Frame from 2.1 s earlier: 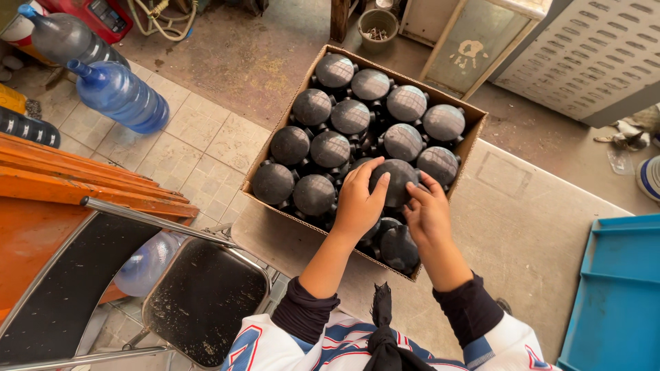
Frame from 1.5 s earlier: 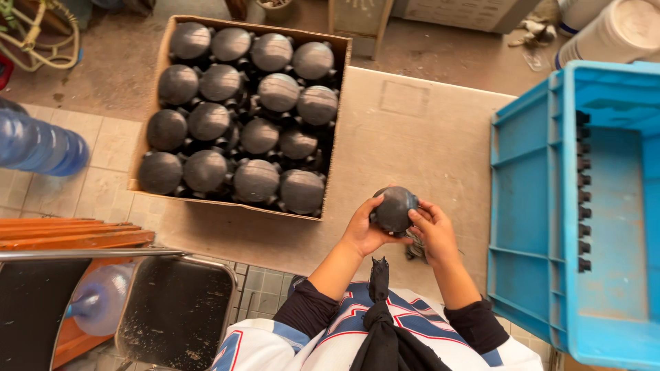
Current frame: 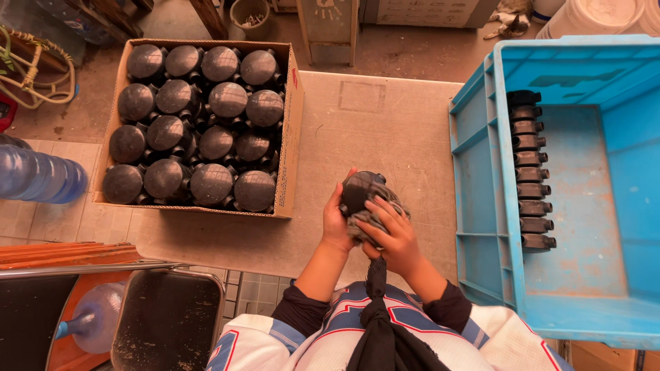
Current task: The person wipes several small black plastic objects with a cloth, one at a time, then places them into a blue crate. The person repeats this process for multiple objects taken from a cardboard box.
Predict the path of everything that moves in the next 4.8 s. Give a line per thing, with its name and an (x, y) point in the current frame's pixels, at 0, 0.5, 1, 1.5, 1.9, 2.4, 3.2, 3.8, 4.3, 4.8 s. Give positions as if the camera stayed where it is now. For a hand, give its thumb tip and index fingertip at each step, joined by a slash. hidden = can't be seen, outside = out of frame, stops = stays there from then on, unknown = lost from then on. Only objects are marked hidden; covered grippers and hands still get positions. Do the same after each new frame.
round black plastic housing with two ports: (362, 196) (369, 206) (369, 197) (384, 197) (386, 207) (381, 204) (374, 209) (377, 223) (366, 221) (376, 212)
dark gray patterned cloth: (377, 211) (375, 198) (385, 206) (396, 206) (409, 190) (408, 196) (396, 213) (378, 205) (371, 208) (415, 190)
left hand: (343, 188)/(357, 173) (361, 195)/(374, 178) (355, 188)/(366, 174) (370, 198)/(382, 179) (379, 203)/(388, 185) (394, 221)/(392, 188) (364, 194)/(370, 174) (356, 194)/(381, 186) (363, 184)/(385, 171) (361, 193)/(384, 186)
right hand: (365, 240)/(356, 229) (365, 209)/(363, 189) (360, 232)/(357, 221) (377, 221)/(378, 217) (400, 187)/(402, 177) (398, 187)/(402, 170) (383, 221)/(390, 195) (387, 187)/(381, 178) (352, 219)/(356, 210) (422, 177)/(430, 173)

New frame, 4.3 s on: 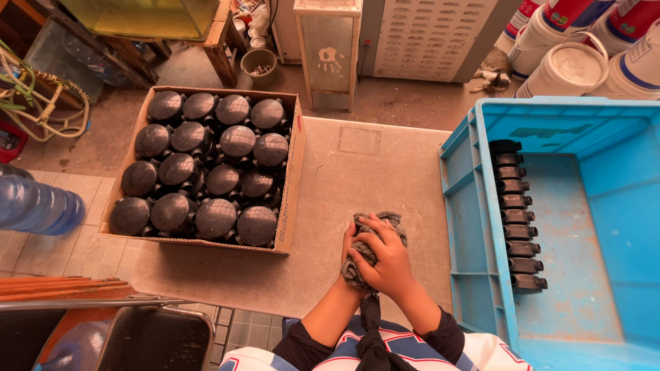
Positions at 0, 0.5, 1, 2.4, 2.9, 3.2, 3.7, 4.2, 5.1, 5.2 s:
round black plastic housing with two ports: (364, 258) (374, 250) (378, 258) (372, 252) (382, 255) (373, 254) (377, 234) (390, 252) (379, 243) (379, 246)
dark gray patterned cloth: (369, 245) (411, 229) (401, 226) (385, 241) (401, 236) (396, 253) (399, 236) (405, 231) (390, 239) (391, 243)
left hand: (361, 222)/(382, 210) (359, 231)/(381, 225) (375, 242)/(391, 235) (363, 238)/(369, 229) (388, 245)/(384, 234) (379, 240)/(367, 230) (376, 235)/(368, 216) (384, 238)/(391, 229) (373, 240)/(375, 240) (376, 243)/(375, 243)
right hand: (351, 255)/(355, 246) (416, 217)/(424, 213) (394, 232)/(392, 224) (366, 252)/(377, 229) (390, 234)/(393, 226) (384, 250)/(387, 236) (391, 237)/(397, 222) (405, 220)/(400, 214) (380, 250)/(394, 228) (381, 253)/(393, 231)

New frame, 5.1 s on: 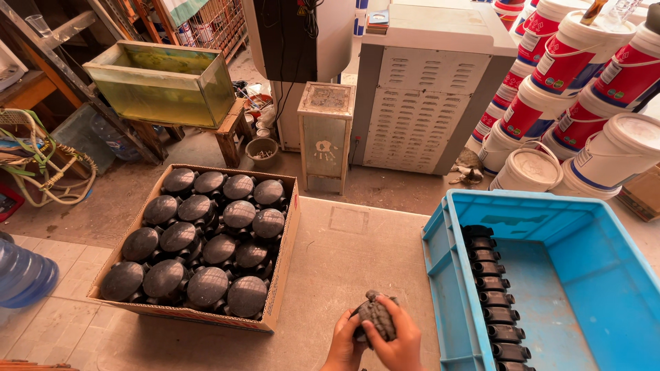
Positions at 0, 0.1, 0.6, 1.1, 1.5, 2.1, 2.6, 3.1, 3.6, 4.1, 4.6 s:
round black plastic housing with two ports: (367, 323) (367, 325) (356, 323) (357, 323) (357, 333) (360, 333) (367, 331) (362, 329) (346, 294) (354, 297) (361, 298)
dark gray patterned cloth: (377, 316) (378, 320) (371, 326) (371, 328) (360, 315) (377, 310) (383, 314) (385, 310) (412, 310) (418, 282) (419, 283)
left hand: (361, 318)/(363, 320) (364, 322)/(363, 323) (343, 307)/(351, 313) (358, 314)/(362, 297) (352, 315)/(363, 310) (344, 318)/(367, 314) (364, 323)/(376, 316) (364, 323)/(368, 309) (340, 305)/(353, 278) (359, 324)/(364, 278) (381, 337)/(363, 279)
right hand: (368, 328)/(381, 305) (368, 330)/(380, 307) (357, 342)/(371, 313) (358, 340)/(362, 310) (359, 324)/(357, 307) (374, 308)/(375, 299) (377, 317)/(371, 315) (377, 318)/(374, 313) (411, 300)/(410, 295) (411, 284)/(414, 279) (409, 285)/(412, 271)

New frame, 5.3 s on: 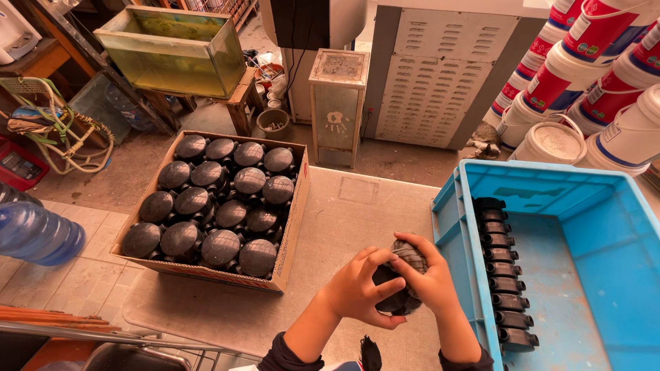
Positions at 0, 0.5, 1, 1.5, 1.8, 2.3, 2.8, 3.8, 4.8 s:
round black plastic housing with two ports: (391, 288) (383, 253) (398, 254) (415, 256) (402, 250) (372, 251) (362, 256) (343, 252) (348, 252)
dark gray patterned cloth: (408, 263) (413, 270) (435, 242) (458, 251) (443, 280) (404, 281) (340, 240) (331, 237) (343, 249)
left hand: (406, 322)/(405, 289) (368, 256)/(393, 232) (362, 238)/(413, 235) (397, 247)/(419, 227) (386, 252)/(396, 230) (368, 249)/(352, 227) (344, 250)/(358, 234) (328, 237)/(337, 240) (335, 233)/(339, 233)
right hand: (396, 265)/(396, 243) (407, 263)/(412, 252) (416, 217)/(419, 201) (443, 230)/(435, 215) (395, 267)/(395, 258) (410, 247)/(403, 239) (360, 250)/(358, 235) (356, 254)/(379, 223) (352, 268)/(382, 227)

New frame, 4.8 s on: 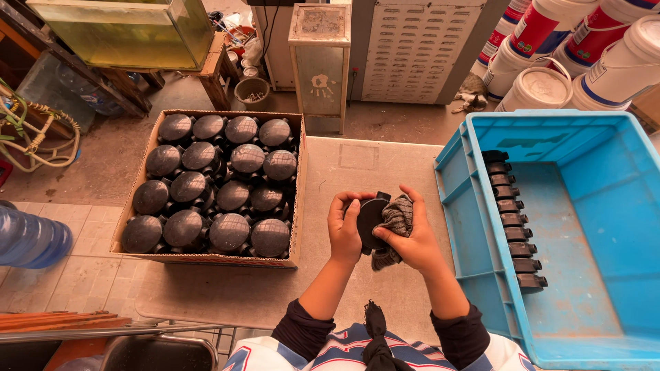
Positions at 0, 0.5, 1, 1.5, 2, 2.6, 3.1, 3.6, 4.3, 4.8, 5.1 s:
round black plastic housing with two ports: (372, 223) (375, 219) (377, 219) (369, 218) (393, 241) (386, 232) (379, 219) (374, 220) (430, 235) (558, 253) (572, 276)
dark gray patterned cloth: (395, 225) (395, 217) (396, 216) (415, 209) (417, 203) (411, 267) stops
left hand: (357, 205)/(361, 205) (359, 202)/(360, 203) (363, 200)/(361, 200) (351, 204)/(346, 205) (369, 219)/(373, 221) (412, 263)/(408, 252) (385, 249)/(361, 209) (366, 253)/(343, 206) (438, 266)/(411, 208) (553, 274)/(536, 245) (587, 304)/(555, 267)
right hand: (377, 238)/(403, 194) (379, 230)/(404, 188) (380, 233)/(403, 189) (403, 200)/(424, 189) (410, 194)/(427, 177) (414, 231)/(400, 219) (402, 244)/(407, 219) (366, 254)/(385, 224) (429, 265)/(460, 230) (564, 280)/(578, 247) (581, 300)/(579, 270)

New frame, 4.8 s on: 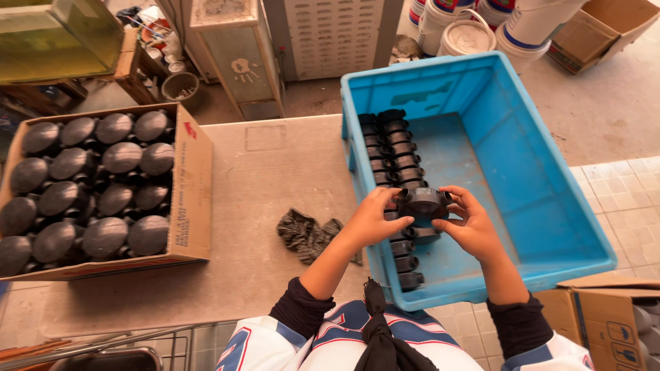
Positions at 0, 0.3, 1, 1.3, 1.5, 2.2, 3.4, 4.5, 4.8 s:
round black plastic housing with two ports: (423, 203) (451, 222) (435, 242) (431, 241) (431, 240) (436, 239) (434, 251) stops
left hand: (412, 225)/(403, 199) (454, 247)/(435, 217) (420, 257)/(426, 249) (415, 250)/(426, 239) (413, 257)/(424, 244) (418, 252)/(422, 259) (417, 257)/(438, 226) (415, 259)/(438, 217) (431, 256)/(452, 221)
right hand: (434, 229)/(444, 194) (463, 244)/(460, 216) (437, 262)/(439, 241) (438, 259)/(439, 238) (436, 262)/(437, 236) (430, 260)/(430, 256) (424, 261)/(431, 239) (448, 171)/(441, 184) (441, 158)/(435, 159)

